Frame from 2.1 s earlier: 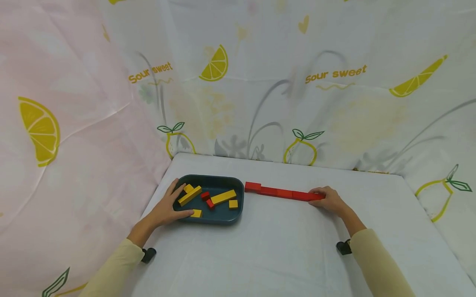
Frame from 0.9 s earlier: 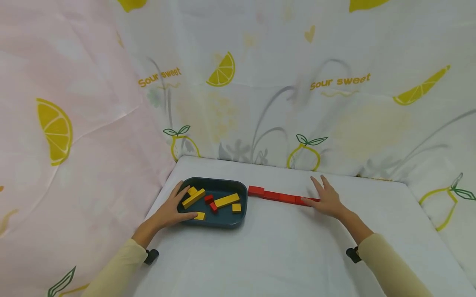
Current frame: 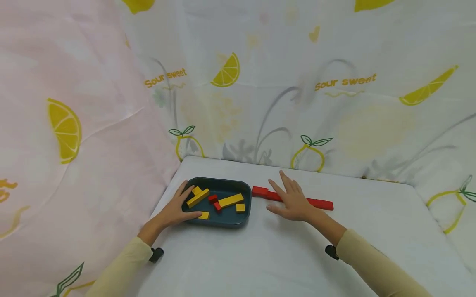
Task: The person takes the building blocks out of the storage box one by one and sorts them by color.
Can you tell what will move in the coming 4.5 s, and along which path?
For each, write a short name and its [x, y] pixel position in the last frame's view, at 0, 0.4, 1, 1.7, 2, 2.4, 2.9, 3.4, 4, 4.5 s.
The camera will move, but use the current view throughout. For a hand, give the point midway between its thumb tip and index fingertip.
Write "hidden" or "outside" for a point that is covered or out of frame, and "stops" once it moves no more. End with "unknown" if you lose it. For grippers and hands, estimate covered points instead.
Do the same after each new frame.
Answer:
right hand: [264, 194] [246, 193] [217, 196] [207, 192] [203, 196] [205, 198] [205, 201] [206, 192] [207, 192] [202, 196]

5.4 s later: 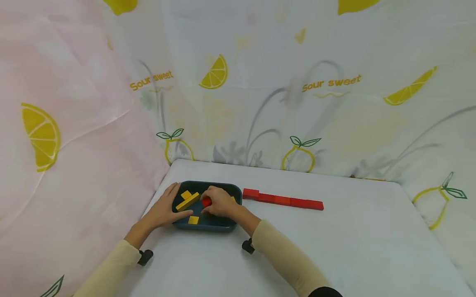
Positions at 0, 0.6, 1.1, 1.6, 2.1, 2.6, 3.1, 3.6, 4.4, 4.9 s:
small red block: [207, 201] [221, 202] [233, 198] [252, 201] [279, 202] [305, 203] [323, 205] stops
right hand: [197, 206] [210, 204] [221, 202] [241, 204] [270, 204] [299, 206] [317, 208] [324, 208] stops

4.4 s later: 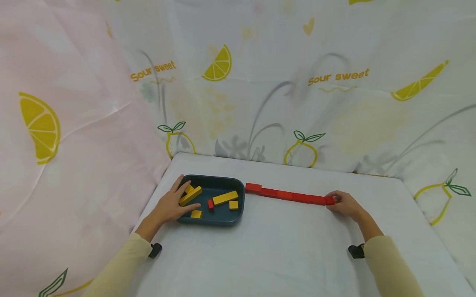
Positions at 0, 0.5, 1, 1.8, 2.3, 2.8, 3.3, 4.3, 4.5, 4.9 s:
right hand: [324, 203] [324, 204] [323, 203] [329, 186] [302, 190] [268, 208] [241, 203] [200, 205] [197, 204] [200, 208]

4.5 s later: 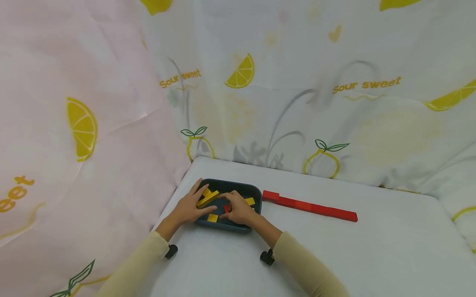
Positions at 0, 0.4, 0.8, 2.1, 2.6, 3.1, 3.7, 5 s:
small red block: [227, 209] [226, 208] [224, 207] [225, 206] [225, 206] [224, 203] [233, 200] [309, 203]
right hand: [214, 207] [216, 212] [217, 207] [216, 208] [215, 209] [213, 206] [222, 202] [299, 205]

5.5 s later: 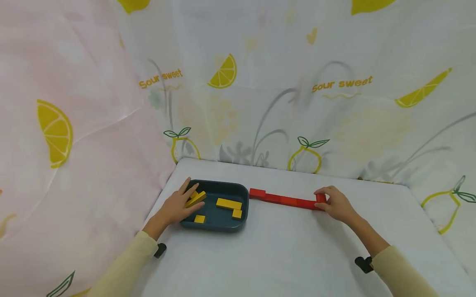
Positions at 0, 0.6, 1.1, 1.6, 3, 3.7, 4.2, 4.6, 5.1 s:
small red block: [321, 198] [345, 200] [349, 205] [345, 207] stops
right hand: [312, 200] [337, 203] [341, 208] [338, 210] stops

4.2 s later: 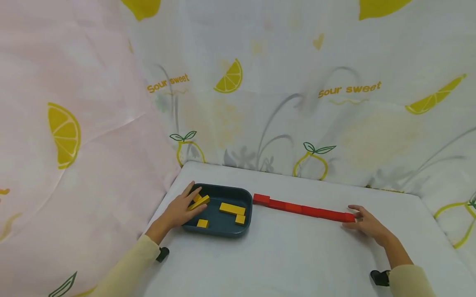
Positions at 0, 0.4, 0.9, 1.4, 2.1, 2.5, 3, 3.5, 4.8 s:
long yellow block: [232, 209] [232, 209] [232, 209] [232, 209] [232, 209] [232, 209] [226, 208] [224, 207] [215, 205]

